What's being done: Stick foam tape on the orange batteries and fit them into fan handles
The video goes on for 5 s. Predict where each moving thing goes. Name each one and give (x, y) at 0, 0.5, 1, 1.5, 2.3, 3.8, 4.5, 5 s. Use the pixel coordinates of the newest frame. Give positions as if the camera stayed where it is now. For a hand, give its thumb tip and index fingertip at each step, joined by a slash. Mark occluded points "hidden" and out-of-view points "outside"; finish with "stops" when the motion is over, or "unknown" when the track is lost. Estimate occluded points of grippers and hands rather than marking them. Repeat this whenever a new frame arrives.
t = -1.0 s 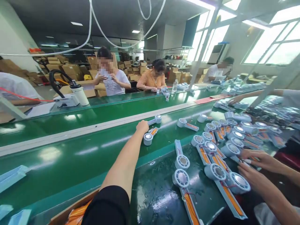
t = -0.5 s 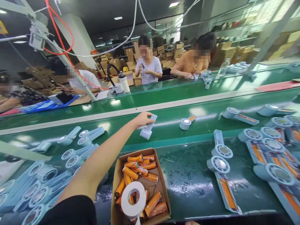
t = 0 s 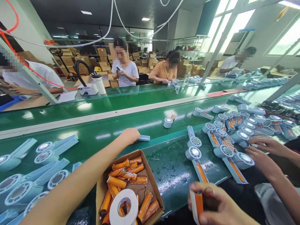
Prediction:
white foam tape roll: (124, 207) (124, 207) (124, 207) (124, 207) (125, 208) outside outside (137, 200)
light blue fan housing: (142, 137) (139, 143) (142, 142) (145, 141) (160, 130) stops
light blue fan housing: (55, 151) (55, 151) (55, 151) (55, 151) (55, 151) (55, 151) (55, 151) (98, 142)
orange battery: (198, 205) (144, 135) (146, 137) (148, 138) hidden (167, 130) stops
orange battery: hidden hidden hidden hidden hidden (141, 224) (160, 194) (187, 154)
left hand: (134, 140)/(135, 142) (140, 137)/(141, 139) (144, 135)/(142, 133) (147, 134)/(145, 132) outside/(124, 209) outside outside (104, 147)/(105, 146)
right hand: (197, 212)/(185, 183) (143, 140)/(141, 134) (144, 144)/(141, 137) (146, 143)/(145, 138) (140, 138)/(140, 136) outside (159, 192)/(161, 175) (184, 158)/(189, 144)

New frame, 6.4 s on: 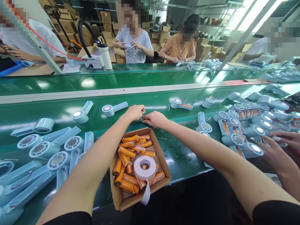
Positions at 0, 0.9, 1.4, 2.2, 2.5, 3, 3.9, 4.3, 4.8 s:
white foam tape roll: (145, 167) (143, 168) (107, 186) (137, 173) (131, 181) (150, 185) (135, 179) stops
light blue fan housing: (142, 118) (172, 114) stops
light blue fan housing: (114, 109) (114, 109) (114, 109) (114, 109) (114, 109) (114, 109) (140, 106) (143, 118) (143, 120)
orange battery: hidden hidden hidden hidden (172, 158) (173, 184) (206, 159) (226, 158) (149, 119)
left hand: (143, 113)/(144, 114) (136, 175)/(143, 173) (100, 197)/(107, 195) (129, 183)/(138, 180) (121, 190)/(132, 186) (140, 198)/(147, 194) (139, 112)/(137, 109) (137, 122)/(139, 122) (144, 116)/(145, 116)
right hand: (143, 121)/(142, 121) (183, 191)/(170, 173) (152, 173)/(148, 171) (146, 159)/(146, 160) (167, 161)/(159, 149) (166, 190)/(162, 181) (200, 160)/(200, 144) (222, 159)/(220, 140) (147, 124)/(146, 118)

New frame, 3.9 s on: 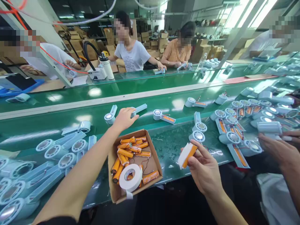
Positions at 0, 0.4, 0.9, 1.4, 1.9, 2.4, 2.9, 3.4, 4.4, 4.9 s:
white foam tape roll: (131, 177) (131, 177) (131, 177) (131, 177) (131, 179) (108, 181) (114, 186) (127, 184) (145, 172) (140, 162)
light blue fan housing: (136, 111) (140, 122) (140, 124) (142, 116) (148, 116) stops
orange battery: (188, 156) (209, 154) (144, 122) (149, 120) (156, 117) stops
orange battery: hidden hidden hidden hidden hidden hidden hidden (152, 173) (164, 153) (202, 147)
left hand: (136, 117)/(135, 114) (135, 126)/(137, 126) (142, 120)/(143, 120) (142, 116)/(144, 113) (123, 196)/(135, 182) (109, 192)/(115, 186) (103, 199)/(113, 192) (111, 198)/(132, 187) (148, 184)/(152, 173) (136, 139)/(134, 136)
right hand: (185, 156)/(187, 143) (204, 155)/(205, 138) (143, 127)/(143, 122) (144, 125)/(145, 123) (141, 127)/(140, 124) outside (137, 179)/(133, 182) (145, 185)/(137, 159) (159, 157)/(161, 142) (200, 144)/(205, 134)

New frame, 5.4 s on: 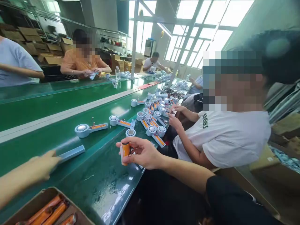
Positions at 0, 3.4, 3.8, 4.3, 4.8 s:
light blue fan housing: (66, 156) (84, 133) stops
orange battery: (126, 153) (81, 126) stops
right hand: (115, 169)/(112, 147) outside outside outside outside

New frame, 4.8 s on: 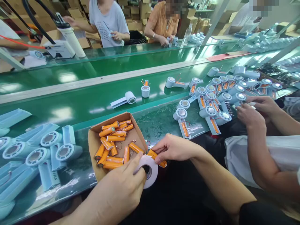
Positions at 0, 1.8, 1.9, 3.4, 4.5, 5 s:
white foam tape roll: (145, 171) hidden hidden hidden (107, 155) (107, 155)
light blue fan housing: (124, 99) hidden (139, 85) (139, 85) hidden (141, 108)
orange battery: (157, 158) (183, 137) (181, 137) hidden (153, 103) (148, 101)
right hand: (153, 166)/(148, 162) (189, 134)/(192, 128) (181, 138)/(184, 131) (227, 113)/(232, 112) (148, 107)/(149, 95) (144, 101)/(143, 94)

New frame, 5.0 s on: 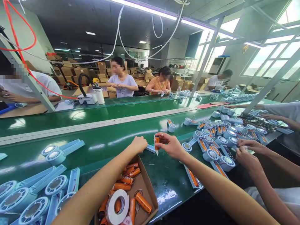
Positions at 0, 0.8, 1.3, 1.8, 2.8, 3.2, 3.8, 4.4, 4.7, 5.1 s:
white foam tape roll: (118, 207) (118, 207) (118, 207) (119, 204) (104, 220) (123, 223) (142, 212) outside (123, 199) (123, 199)
light blue fan housing: (148, 147) (150, 145) (151, 143) (151, 134) (161, 133) stops
light blue fan housing: (64, 153) (64, 153) (64, 153) (64, 153) (64, 153) (64, 153) (64, 153) (64, 153) (64, 153) (119, 144)
orange battery: (157, 142) (154, 143) hidden hidden (166, 136) stops
orange battery: hidden hidden hidden hidden hidden (144, 201) (157, 203) (203, 146) (193, 161) (162, 148)
left hand: (145, 150)/(144, 147) (151, 143)/(148, 140) (153, 139)/(150, 137) (120, 217)/(126, 208) outside outside outside outside (106, 178)/(109, 177) (117, 150)/(114, 150)
right hand: (154, 144)/(153, 137) (153, 146)/(151, 144) (151, 149)/(151, 145) (154, 139)/(153, 137) (142, 193)/(140, 188) (144, 209)/(133, 195) (159, 206)/(143, 200) (197, 150)/(196, 145) (193, 158)/(196, 149) unknown

